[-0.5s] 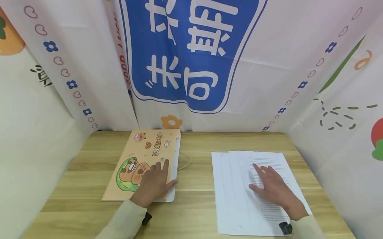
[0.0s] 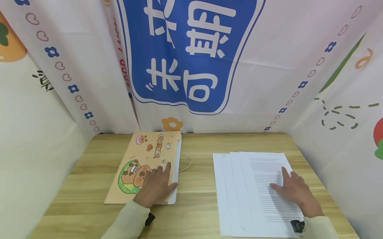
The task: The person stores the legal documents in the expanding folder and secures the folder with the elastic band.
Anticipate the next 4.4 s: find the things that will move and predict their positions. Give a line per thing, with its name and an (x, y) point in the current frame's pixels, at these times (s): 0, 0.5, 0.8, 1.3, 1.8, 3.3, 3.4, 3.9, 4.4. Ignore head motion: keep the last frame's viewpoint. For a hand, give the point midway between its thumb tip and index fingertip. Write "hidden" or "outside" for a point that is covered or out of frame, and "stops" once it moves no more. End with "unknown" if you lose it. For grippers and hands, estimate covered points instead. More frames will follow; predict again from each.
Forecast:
set of white printed documents: (275, 191) (275, 191) (275, 192) (273, 190) (271, 190) (248, 175) (244, 174) (222, 173) (209, 170)
left hand: (169, 175) (167, 176) (165, 175) (162, 173) (162, 171) (149, 161) (148, 161) (146, 159) (144, 157)
right hand: (272, 176) (279, 180) (280, 180) (284, 179) (289, 180) (265, 167) (260, 165) (238, 160) (224, 157)

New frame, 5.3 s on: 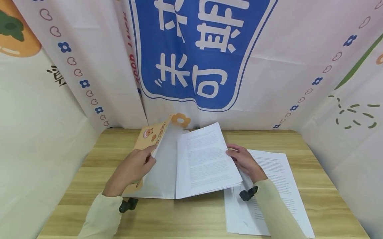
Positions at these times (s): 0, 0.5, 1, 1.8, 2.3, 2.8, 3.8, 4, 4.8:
set of white printed documents: (206, 161) (211, 158) (213, 161) (215, 166) (213, 169) (211, 169) (201, 160) (198, 160) (188, 159)
right hand: (221, 148) (227, 147) (228, 146) (225, 147) (223, 148) (220, 149) (214, 148) (214, 147) (206, 150)

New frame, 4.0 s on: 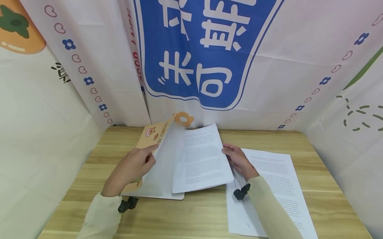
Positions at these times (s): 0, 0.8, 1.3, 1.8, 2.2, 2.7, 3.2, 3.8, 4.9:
set of white printed documents: (200, 159) (191, 158) (182, 160) (177, 160) (173, 160) stops
right hand: (216, 147) (209, 149) (200, 151) (193, 153) (186, 154) (183, 155) (182, 153) (184, 152) (281, 180)

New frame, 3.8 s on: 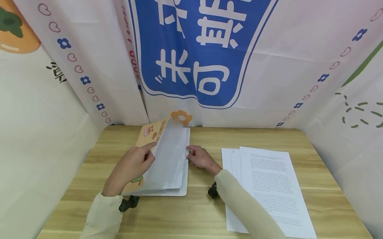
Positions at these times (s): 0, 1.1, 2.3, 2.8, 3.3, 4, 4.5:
set of white printed documents: (273, 188) (273, 188) (274, 186) (269, 186) (265, 179) (266, 173) (260, 166)
right hand: (182, 151) (279, 178) (290, 187) (291, 185) (287, 181) (287, 175) (280, 169)

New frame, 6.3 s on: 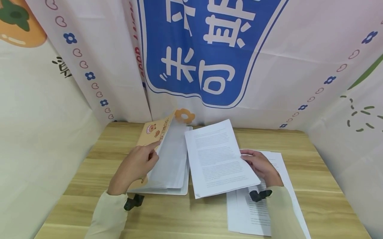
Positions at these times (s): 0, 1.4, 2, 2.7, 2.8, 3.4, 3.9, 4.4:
set of white printed documents: (217, 159) (203, 151) (198, 149) (183, 154) (182, 154) (177, 156) (174, 157) (171, 156)
right hand: (235, 153) (219, 146) (217, 145) (199, 151) (198, 152) (189, 155) (185, 154) (182, 154)

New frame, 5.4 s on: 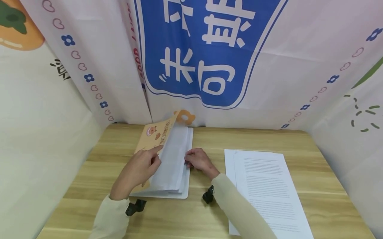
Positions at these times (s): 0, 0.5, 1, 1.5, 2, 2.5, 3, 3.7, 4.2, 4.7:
right hand: (180, 157) (181, 157) (194, 157) (216, 158) (260, 166) (273, 179) (276, 177) (286, 174) stops

